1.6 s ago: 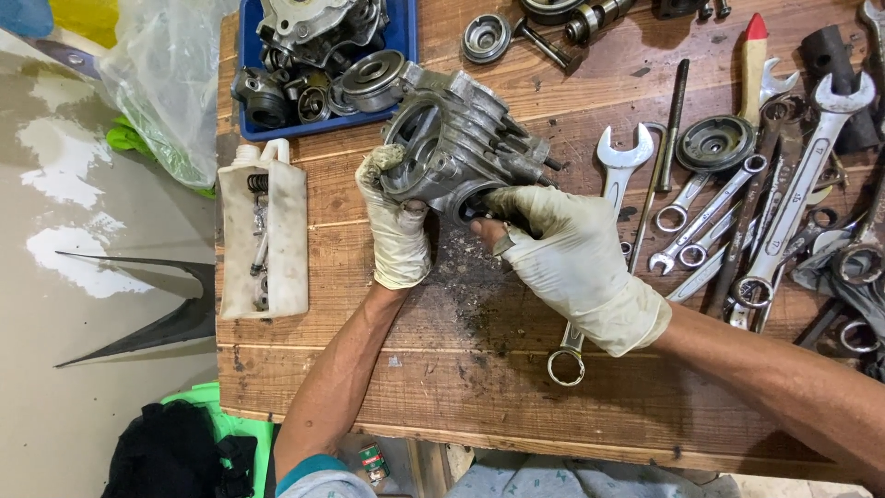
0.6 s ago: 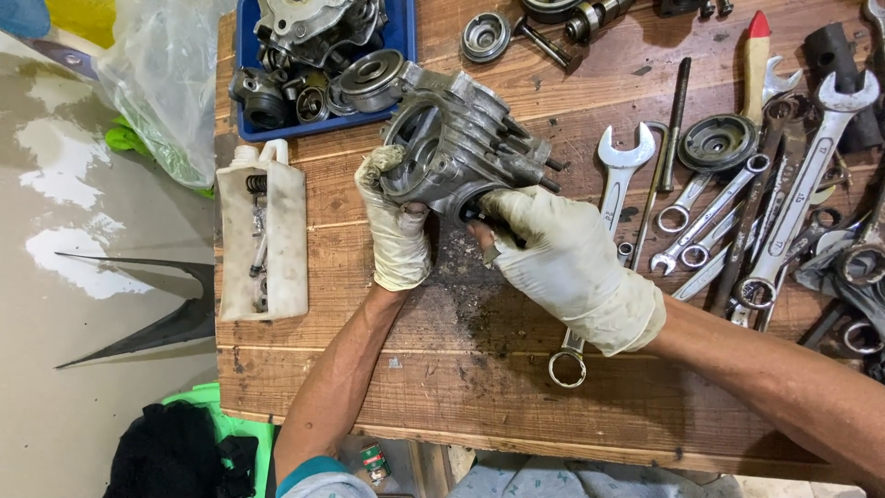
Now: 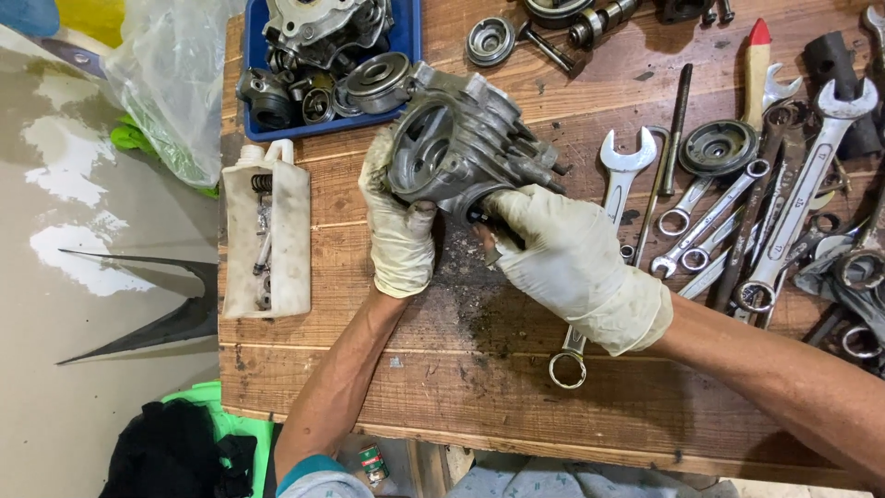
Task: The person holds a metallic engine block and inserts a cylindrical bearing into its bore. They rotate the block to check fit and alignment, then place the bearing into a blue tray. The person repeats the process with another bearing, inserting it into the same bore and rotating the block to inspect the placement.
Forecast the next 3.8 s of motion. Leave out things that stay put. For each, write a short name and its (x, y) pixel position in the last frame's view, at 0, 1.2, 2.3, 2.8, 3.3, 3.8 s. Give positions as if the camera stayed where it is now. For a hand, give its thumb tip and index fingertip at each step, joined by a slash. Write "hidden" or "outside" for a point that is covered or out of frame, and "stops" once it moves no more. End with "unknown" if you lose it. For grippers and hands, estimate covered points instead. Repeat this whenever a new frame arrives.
grey finned engine block: (462, 145) (480, 143) (475, 145) stops
left hand: (426, 200)/(379, 141) (464, 178)/(447, 143) (472, 189)/(459, 162) (472, 189)/(459, 169) (476, 194)/(465, 177) (478, 198)/(468, 185)
right hand: (483, 222)/(490, 218) (484, 226)/(487, 219) (499, 233)/(502, 205) (480, 224)/(488, 218) stops

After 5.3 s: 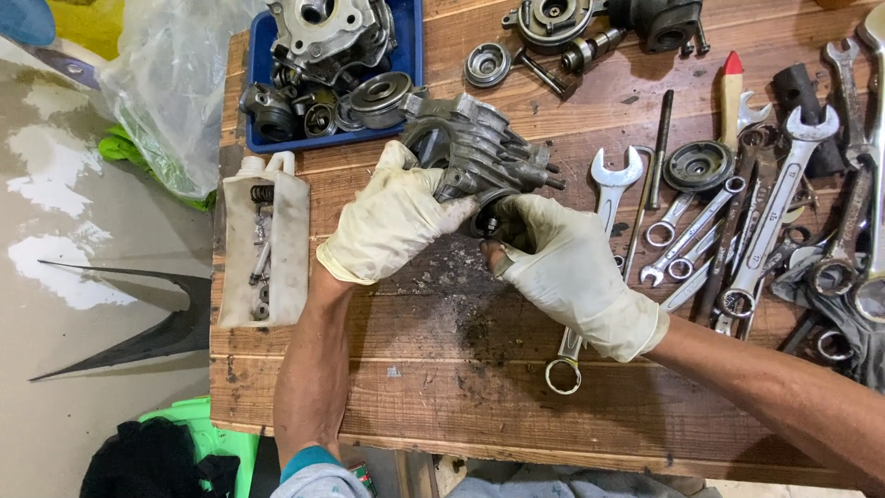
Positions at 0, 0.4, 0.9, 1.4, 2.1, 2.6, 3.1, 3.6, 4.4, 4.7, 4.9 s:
grey finned engine block: (473, 159) (473, 156) (473, 157) (471, 159) (485, 182) (502, 196) (498, 193) (468, 178) (467, 158) (485, 194) (487, 203)
small metal rocker arm: (492, 224) (491, 224) (491, 224) hidden hidden hidden hidden hidden (503, 208) (418, 167) (379, 148)
left hand: (473, 207)/(465, 192) (475, 211)/(467, 195) (477, 204)/(467, 195) (471, 208)/(460, 194) (461, 254)/(471, 210) (469, 242)/(496, 206) (487, 242)/(489, 234) (469, 260)/(440, 223) (454, 207)/(467, 179) (496, 216)/(461, 214) (494, 229)/(483, 222)
right hand: (472, 240)/(480, 215) (498, 238)/(506, 215) (530, 225)/(530, 204) (499, 237)/(490, 225) (526, 245)/(515, 238) (547, 257)/(546, 238) (542, 248)/(543, 223) (503, 236)/(496, 225) (509, 217)/(506, 190) (321, 113)/(316, 132) (318, 86)/(322, 106)

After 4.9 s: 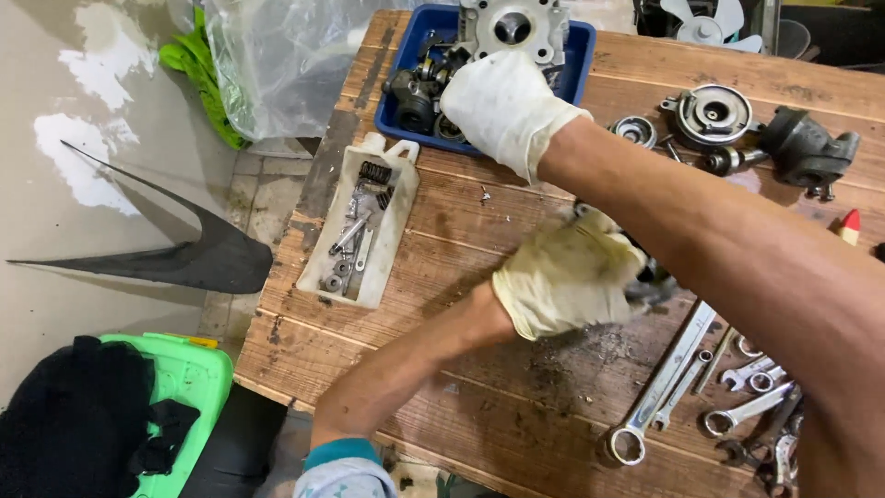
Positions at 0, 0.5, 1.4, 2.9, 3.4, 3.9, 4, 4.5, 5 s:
grey finned engine block: (639, 270) (628, 261) (629, 227) (621, 224) (636, 235) (645, 263) (645, 265) (629, 269) (650, 295)
small metal rocker arm: (533, 177) (449, 116) stops
left hand: (650, 299)/(617, 282) (619, 275)/(575, 280) (584, 273)/(581, 251) (576, 275)/(587, 243) (602, 287)/(603, 256) (608, 331)/(595, 306) (607, 330)/(595, 311) (614, 196)/(634, 150) (646, 234)/(657, 201)
right hand: (499, 100)/(490, 118) (503, 107)/(507, 105) (696, 293)/(713, 255) (692, 294)/(707, 252) (691, 293)/(714, 258) (676, 335)/(725, 247) (666, 337)/(718, 249) (660, 334)/(700, 258) (679, 351)/(707, 264)

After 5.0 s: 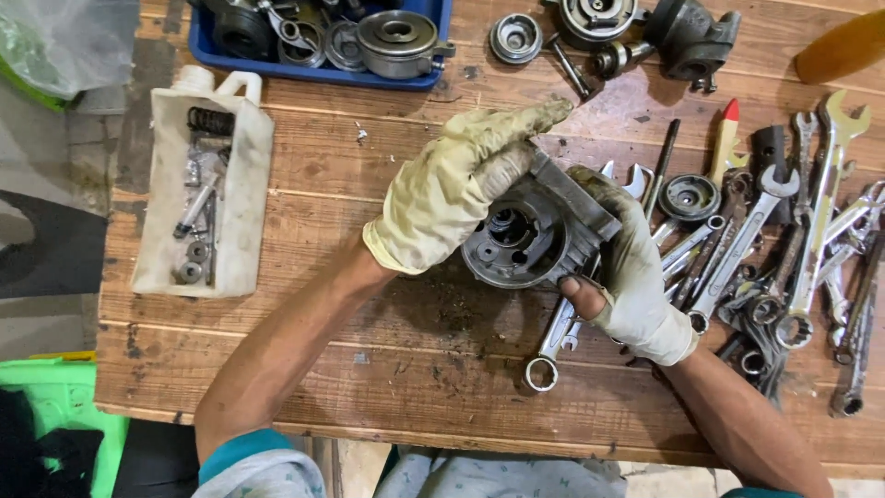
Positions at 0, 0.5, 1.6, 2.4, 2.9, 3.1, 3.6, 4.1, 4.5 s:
grey finned engine block: (536, 224) (555, 240) (561, 241) (518, 220) (514, 231) (518, 238) (518, 234) stops
left hand: (522, 156)/(534, 113) (549, 193)/(565, 139) (554, 208)/(570, 147) (495, 166)/(494, 141) (454, 190)/(460, 158) (453, 230)/(461, 180) (450, 264)/(445, 176) stops
right hand: (570, 281)/(592, 179) (583, 289)/(597, 187) (595, 289)/(597, 180) (557, 264)/(568, 162) (574, 251)/(574, 155) (577, 241)/(576, 156) (583, 236)/(577, 162) (596, 237)/(600, 166) (595, 239)/(599, 162)

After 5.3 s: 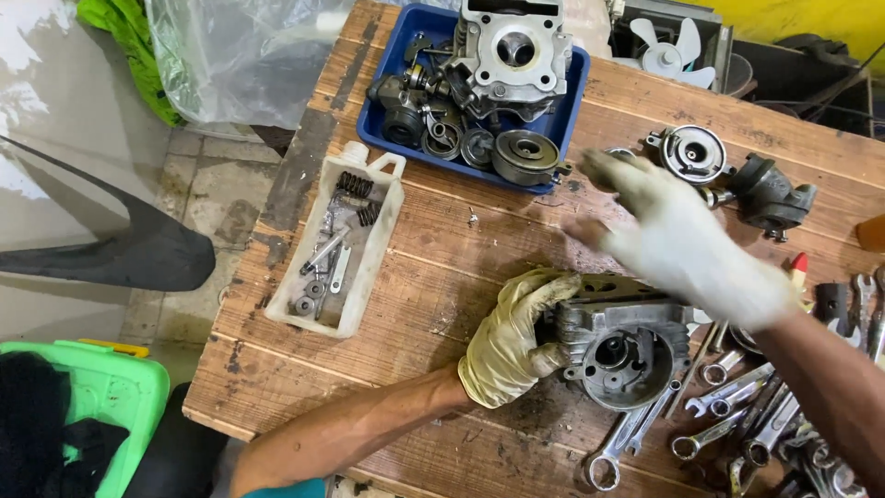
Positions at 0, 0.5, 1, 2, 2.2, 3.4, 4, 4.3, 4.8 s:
large round metal cover: (526, 156) (523, 153) (545, 141) (552, 148) stops
small round metal cap: (478, 148) (478, 148) (478, 148) (465, 147) (483, 143) (593, 118) (578, 90) (575, 97) hidden
left hand: (569, 353)/(575, 281) (544, 338)/(556, 268) (441, 276)/(462, 236) (559, 350)/(575, 271) (574, 358)/(573, 278) (579, 365)/(584, 282) (583, 365)/(585, 282) (579, 356)/(580, 275) (576, 354)/(577, 271)
right hand: (565, 223)/(584, 151) (503, 184)/(533, 144) (523, 167)/(562, 134) (492, 156)/(476, 150) (466, 147)/(460, 142) (610, 114)/(606, 103) (586, 82)/(596, 85) (583, 101)/(575, 86) (502, 162)/(483, 149)

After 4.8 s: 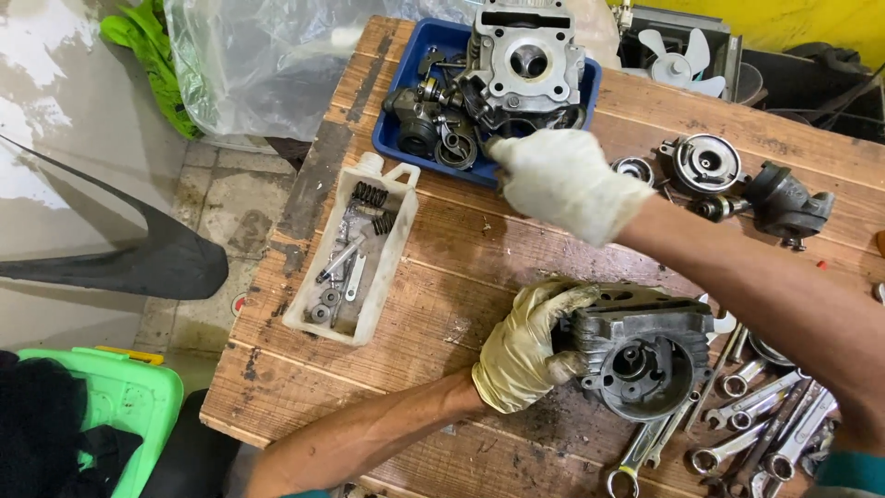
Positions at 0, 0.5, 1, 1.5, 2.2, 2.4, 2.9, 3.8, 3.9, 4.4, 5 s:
cylindrical metal pin: hidden hidden hidden hidden (706, 268) (724, 364) (665, 369) (654, 365) (651, 364) (653, 366) (666, 355)
left hand: (592, 361)/(592, 278) (590, 357)/(588, 275) (585, 356)/(583, 273) (598, 360)/(593, 292) (583, 363)/(576, 298) stops
right hand: (515, 170)/(495, 157) (496, 156)/(488, 150) (517, 155)/(508, 156) (503, 156)/(499, 154) (659, 268)/(668, 227) (740, 385)/(745, 343) (720, 429)/(683, 380) (703, 400)/(691, 425) (696, 403)/(681, 419) (696, 401)/(685, 417) (711, 392)/(674, 355)

